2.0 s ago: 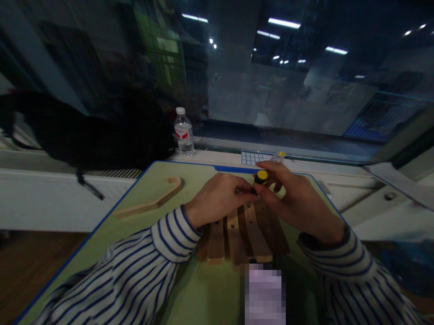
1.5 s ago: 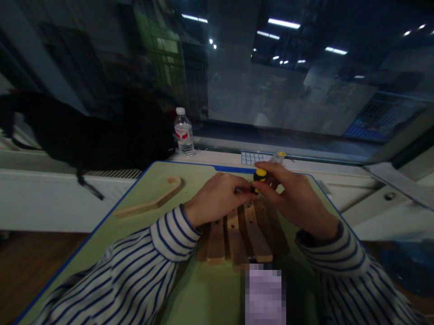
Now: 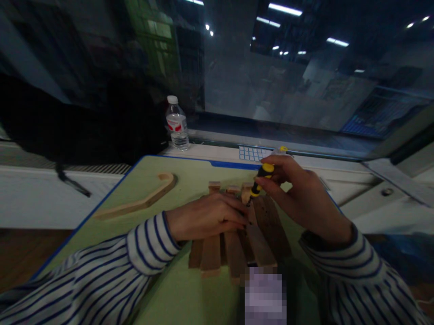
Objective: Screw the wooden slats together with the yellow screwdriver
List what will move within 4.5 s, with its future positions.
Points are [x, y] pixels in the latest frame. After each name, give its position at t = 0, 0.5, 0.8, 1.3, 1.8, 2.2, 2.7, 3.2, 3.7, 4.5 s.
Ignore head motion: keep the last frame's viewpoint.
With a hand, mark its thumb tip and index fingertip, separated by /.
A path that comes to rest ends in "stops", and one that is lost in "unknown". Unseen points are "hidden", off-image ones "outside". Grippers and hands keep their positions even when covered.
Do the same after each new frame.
left hand: [246, 227]/[251, 233] [244, 226]/[250, 233] [244, 227]/[250, 233] [245, 226]/[251, 232] [241, 226]/[251, 234] [241, 225]/[251, 233] [241, 225]/[251, 233] [241, 226]/[250, 234] [241, 225]/[250, 234] [242, 199]/[244, 198]
right hand: [261, 183]/[261, 165] [260, 189]/[258, 163] [260, 189]/[258, 164] [257, 190]/[260, 167] [258, 193]/[254, 167] [260, 190]/[257, 166] [258, 191]/[256, 170] [260, 192]/[253, 168] [262, 191]/[256, 167] [259, 189]/[257, 166]

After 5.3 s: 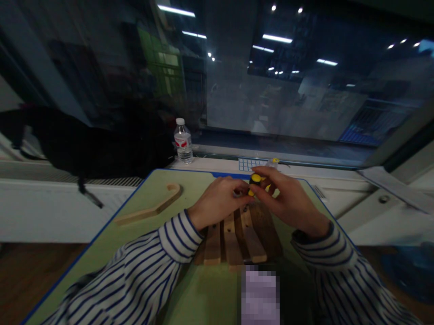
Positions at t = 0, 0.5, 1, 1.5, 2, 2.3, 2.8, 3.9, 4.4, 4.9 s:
left hand: [252, 198]/[249, 196] [254, 199]/[250, 195] [220, 207]/[224, 192] [222, 199]/[225, 197] [237, 197]/[235, 196] [249, 198]/[251, 191] [253, 198]/[255, 195] [251, 200]/[250, 195] [252, 201]/[252, 194] [252, 199]/[250, 197]

